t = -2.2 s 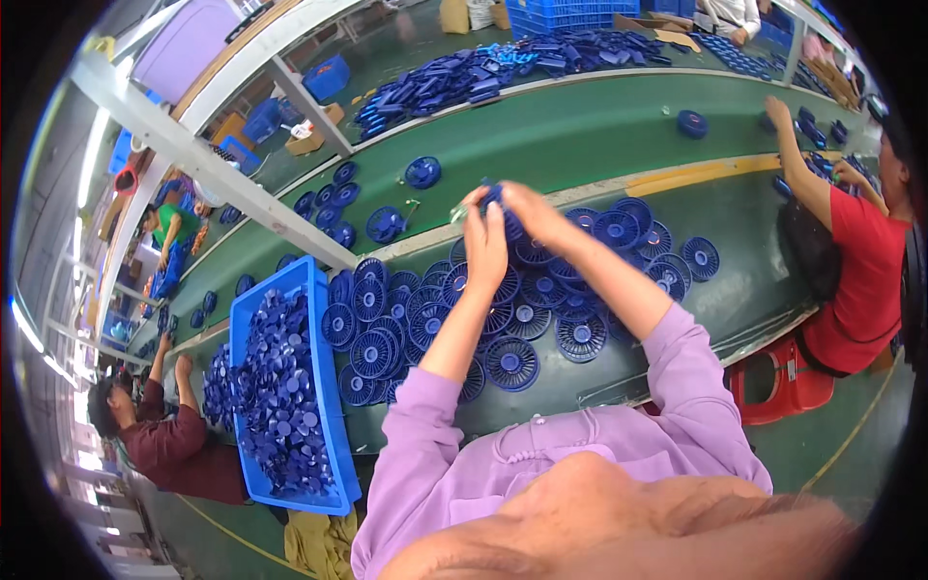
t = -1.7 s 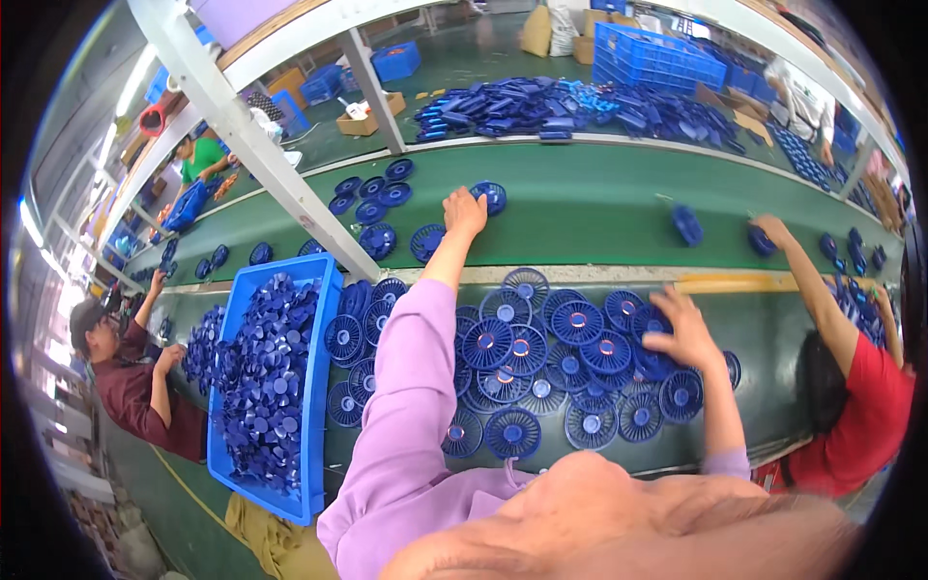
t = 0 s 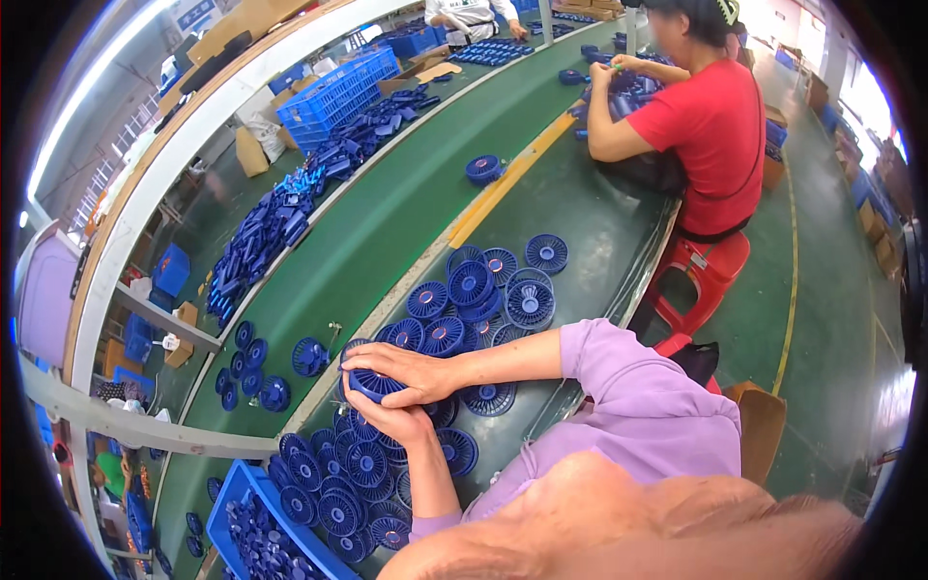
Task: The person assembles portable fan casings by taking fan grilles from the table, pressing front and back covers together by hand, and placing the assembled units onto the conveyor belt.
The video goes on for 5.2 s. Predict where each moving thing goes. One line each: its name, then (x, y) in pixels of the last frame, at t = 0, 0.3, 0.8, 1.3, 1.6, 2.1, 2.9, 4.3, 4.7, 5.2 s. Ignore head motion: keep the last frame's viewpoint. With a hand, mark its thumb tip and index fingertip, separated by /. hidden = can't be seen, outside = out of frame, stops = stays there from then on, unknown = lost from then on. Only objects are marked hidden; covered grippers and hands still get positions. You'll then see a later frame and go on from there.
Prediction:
blue fan casing: (373, 377) (346, 355) (429, 195) stops
blue fan casing: (309, 357) (309, 357) (309, 357) (313, 324) (321, 349) (407, 355) (336, 359) (384, 237) stops
blue fan casing: (274, 393) (274, 393) (274, 393) (274, 393) (274, 393) (274, 393) (274, 393) (284, 378) (284, 421) (265, 442)
round blue fan grille: (374, 374) (364, 348) (428, 210) (428, 210) (428, 210) (428, 210) (428, 210) hidden hidden hidden
round blue fan grille: (470, 283) (470, 283) (470, 283) (479, 278) (484, 274) (406, 351) (349, 353) hidden hidden hidden
round blue fan grille: hidden hidden hidden hidden hidden hidden hidden (307, 289) (322, 372) (312, 369)
left hand: (347, 393)/(352, 361) (338, 362)/(339, 344) (320, 334)/(317, 311) (302, 332)/(298, 333) (301, 358)/(312, 346) (362, 356)/(378, 329) (350, 359)/(335, 351) (284, 361)/(296, 344) (295, 380)/(307, 356) (314, 378)/(290, 382)
right hand: (387, 406)/(349, 360) (360, 365)/(340, 337) (453, 269)/(436, 235) (476, 287)/(462, 261) (470, 271)/(470, 254) (416, 386)/(410, 358) (359, 354)/(341, 340) (303, 285)/(306, 280) (323, 366)/(295, 358) (317, 361)/(309, 369)

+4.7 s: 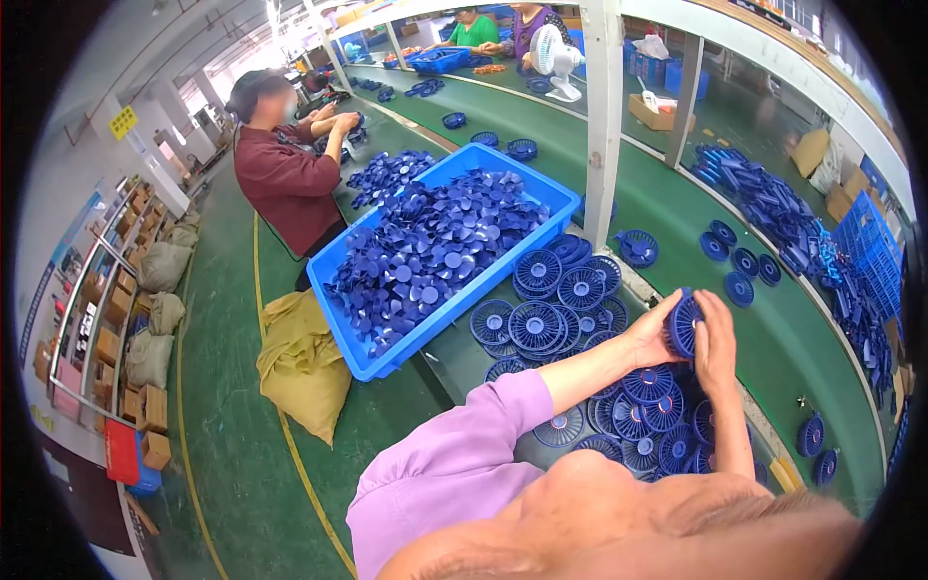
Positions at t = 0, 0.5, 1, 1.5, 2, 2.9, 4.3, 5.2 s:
blue fan casing: (682, 323) (686, 320) (734, 324) (775, 369) (781, 377) (839, 459) stops
blue fan casing: (637, 248) (637, 248) (637, 248) (638, 235) (649, 205) (634, 326) (611, 325) (611, 325)
blue fan casing: hidden hidden hidden hidden hidden (662, 242) (658, 276) (655, 324)
round blue fan grille: (687, 323) (696, 317) (740, 325) hidden hidden hidden hidden hidden
round blue fan grille: hidden hidden hidden hidden hidden (796, 311) (789, 347) (765, 477)
left hand: (676, 288)/(701, 303) (692, 326)/(687, 295) (687, 322)/(689, 280) (638, 245)/(645, 244) (650, 214)/(659, 203) (616, 331)/(627, 333) (639, 296)/(656, 282) (625, 321)/(640, 306)
right hand: (695, 328)/(703, 294) (702, 323)/(686, 303) (747, 314)/(741, 308) (764, 373)/(790, 363) (768, 381)/(794, 372) (783, 306)/(799, 303) (785, 363)/(787, 340) (764, 507)/(774, 484)

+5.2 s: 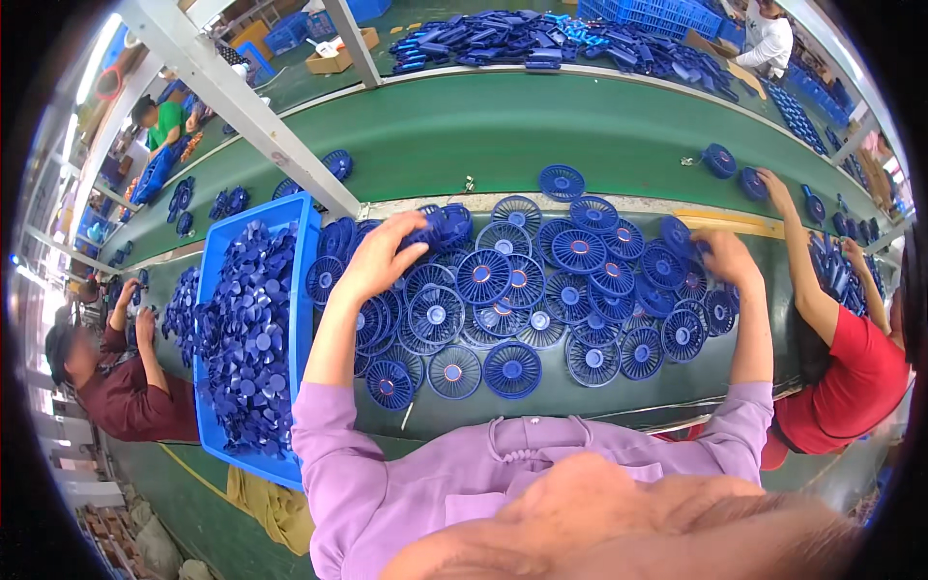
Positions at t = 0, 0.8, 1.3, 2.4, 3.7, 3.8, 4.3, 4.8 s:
blue fan casing: (424, 258) (424, 258) (424, 258) (424, 258) (425, 276) (429, 288) (423, 299) (430, 277)
blue fan casing: (447, 228) (447, 226) (455, 217) (473, 284) (662, 170) stops
round blue fan grille: (561, 183) (579, 192) (590, 203) hidden (563, 180) (558, 179) (568, 178) (508, 215)
left hand: (421, 251)/(422, 226) (436, 218)/(435, 204) (438, 195)/(429, 190) (485, 303)/(462, 275) (404, 314)/(410, 306) (406, 321)/(415, 315) (413, 305)/(399, 290) (404, 270)/(409, 257)
right hand: (703, 257)/(693, 234) (572, 180)/(560, 180) (674, 224)/(659, 211) (504, 290)/(473, 240) (563, 222)/(566, 190) (564, 217)/(565, 192) (575, 197)/(564, 175) (529, 205)/(530, 190)

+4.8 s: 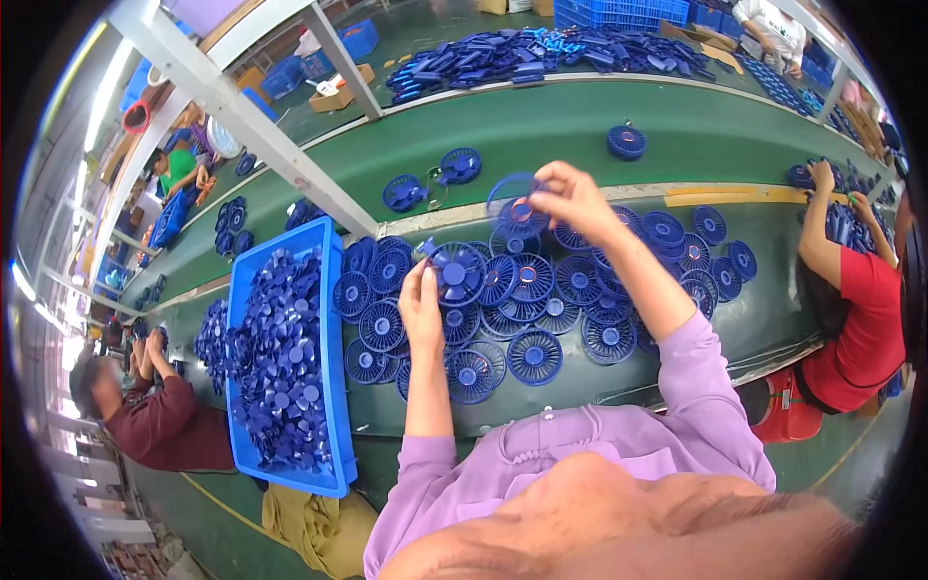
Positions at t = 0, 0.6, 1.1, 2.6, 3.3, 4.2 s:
blue fan casing: (454, 273) (473, 277) (476, 269) (720, 133) stops
blue fan casing: (460, 165) (460, 165) (460, 165) (543, 154) (535, 145) (561, 220)
round blue fan grille: (518, 204) (475, 280) (491, 272) (720, 132) stops
round blue fan grille: hidden hidden hidden (570, 236) (582, 200) (551, 226)
left hand: (430, 270)/(433, 259) (442, 261)/(471, 241) (463, 264)/(455, 244) (528, 155)/(547, 137) (507, 160)/(505, 144) (511, 196)/(545, 192)
right hand: (536, 198)/(535, 185) (487, 288)/(472, 237) (490, 304)/(481, 230) (578, 214)/(581, 177) (572, 227)/(573, 177) (536, 267)/(532, 207)

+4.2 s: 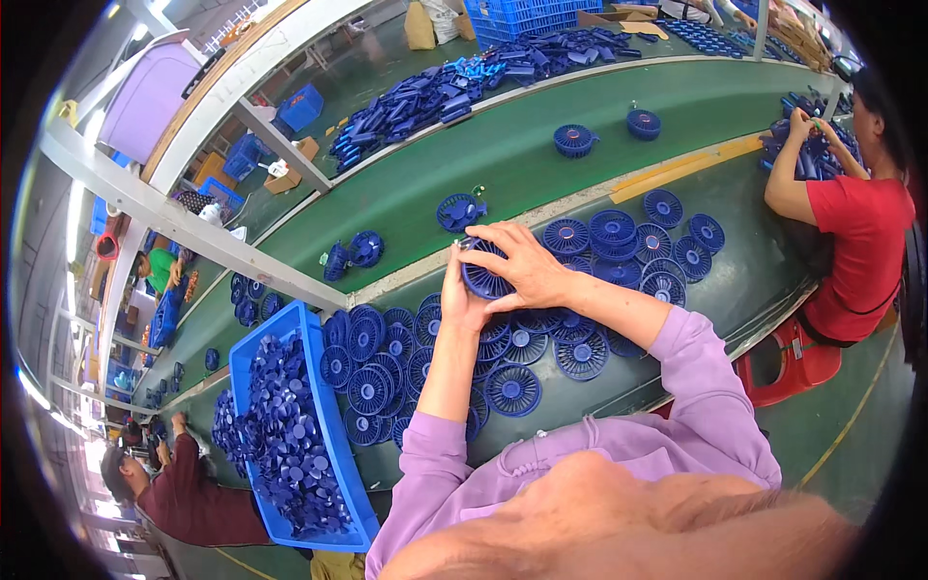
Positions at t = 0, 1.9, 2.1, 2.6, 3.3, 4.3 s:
blue fan casing: (483, 267) (589, 127) stops
blue fan casing: (460, 213) (500, 210) (479, 235) (453, 248) hidden (594, 147)
blue fan casing: (338, 262) (338, 262) (338, 262) (338, 262) (405, 223) (427, 237)
round blue fan grille: (487, 268) (589, 124) stops
round blue fan grille: (566, 238) (506, 208) (482, 233) (457, 248) hidden (594, 144)
left hand: (450, 246)/(482, 232) (480, 230)/(480, 213) (445, 234)/(472, 222) (439, 254)/(418, 233) (400, 225)/(385, 227) (411, 248)/(417, 240)
right hand: (487, 308)/(466, 255) (504, 231)/(500, 175) (479, 257)/(470, 204) (460, 268)/(453, 221) (527, 181)/(534, 148) (518, 250)/(521, 237)

